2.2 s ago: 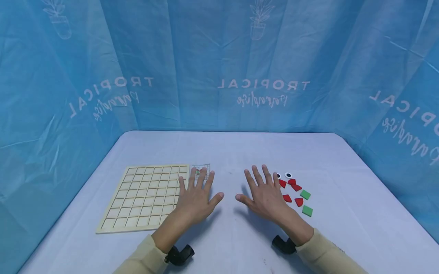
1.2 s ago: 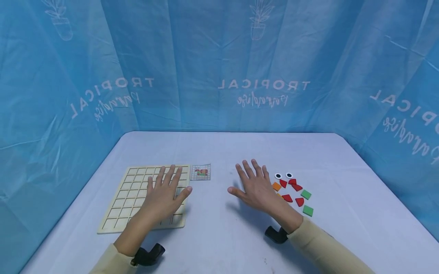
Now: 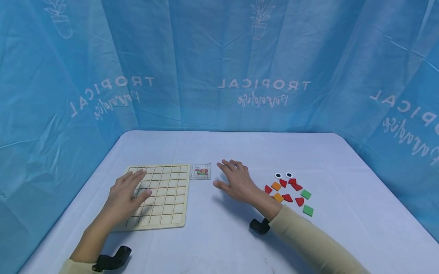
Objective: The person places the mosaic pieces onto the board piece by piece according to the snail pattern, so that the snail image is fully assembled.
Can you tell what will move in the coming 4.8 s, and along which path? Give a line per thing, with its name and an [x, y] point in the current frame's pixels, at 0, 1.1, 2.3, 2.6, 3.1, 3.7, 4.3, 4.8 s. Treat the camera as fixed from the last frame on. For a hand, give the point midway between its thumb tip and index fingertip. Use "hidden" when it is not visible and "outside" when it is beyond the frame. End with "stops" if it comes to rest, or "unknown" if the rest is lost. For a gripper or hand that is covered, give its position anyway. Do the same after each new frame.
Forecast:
wooden grid board: [149, 195] [149, 195] [149, 195] [149, 195] [152, 196] [166, 197] [188, 197] [210, 195]
snail pattern card: [200, 171] [200, 171] [201, 172] [201, 171] [204, 172] [221, 173] [241, 173] [256, 172]
left hand: [145, 180] [122, 187] [116, 193] [115, 193] [118, 194] [131, 197] [152, 197] [173, 194]
right hand: [211, 173] [200, 167] [199, 170] [200, 172] [204, 173] [221, 174] [240, 174] [254, 173]

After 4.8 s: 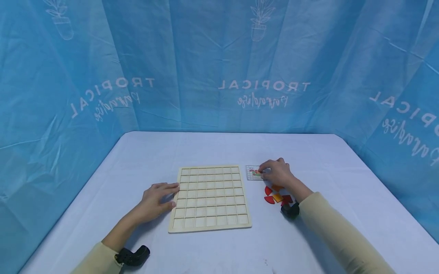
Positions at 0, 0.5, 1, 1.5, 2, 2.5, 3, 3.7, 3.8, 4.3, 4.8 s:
wooden grid board: [210, 196] [226, 195] [229, 194] stops
snail pattern card: [256, 173] [265, 171] [270, 171] stops
red quarter-circle tile: [297, 188] [297, 188] [297, 188] [297, 188] [297, 188] [297, 188] [297, 187] [297, 187] [297, 187] [287, 183] [260, 178]
left hand: [174, 195] [189, 192] [193, 191] stops
right hand: [255, 174] [264, 172] [269, 172] [276, 167] [290, 178] [292, 187] [289, 188] [290, 188] [289, 188] [279, 184] [253, 179]

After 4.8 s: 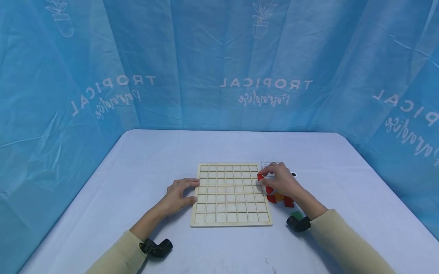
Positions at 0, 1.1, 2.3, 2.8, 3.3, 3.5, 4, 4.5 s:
red quarter-circle tile: [261, 177] [247, 180] stops
red quarter-circle tile: [301, 201] [301, 201] [301, 201] [301, 201] [301, 201] [301, 201] [301, 201] [286, 190]
right hand: [254, 178] [240, 180] [262, 175] [285, 188] [291, 201] [292, 202] [292, 202] [278, 191]

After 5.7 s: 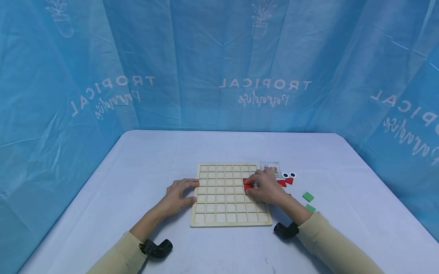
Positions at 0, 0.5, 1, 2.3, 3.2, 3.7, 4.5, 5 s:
orange square tile: hidden hidden hidden [279, 195] [277, 193] [256, 183] [238, 177] [237, 180]
right hand: [240, 188] [240, 189] [247, 181] [272, 197] [269, 195] [250, 184] [232, 177] [232, 181]

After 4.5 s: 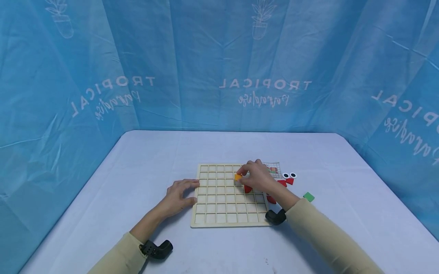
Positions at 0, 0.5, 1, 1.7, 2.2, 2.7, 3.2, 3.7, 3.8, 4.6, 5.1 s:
orange square tile: [277, 186] [277, 186] [277, 186] [277, 186] [277, 186] [277, 186] [278, 187] [278, 188] [277, 186] [247, 181] [239, 186]
right hand: [233, 178] [232, 181] [232, 182] [247, 174] [269, 183] [273, 185] [272, 187] [272, 188] [271, 186] [242, 181] [236, 186]

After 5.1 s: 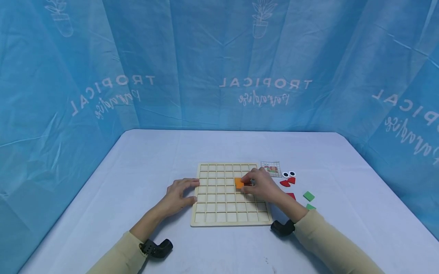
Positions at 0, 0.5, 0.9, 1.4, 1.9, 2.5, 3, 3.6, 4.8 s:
red quarter-circle tile: [292, 180] [292, 180] [292, 180] [292, 180] [292, 180] [292, 180] [292, 180] [292, 180] [239, 174]
right hand: [236, 185] [235, 188] [235, 188] [236, 188] [260, 176] [287, 179] [289, 181] [289, 181] [237, 174]

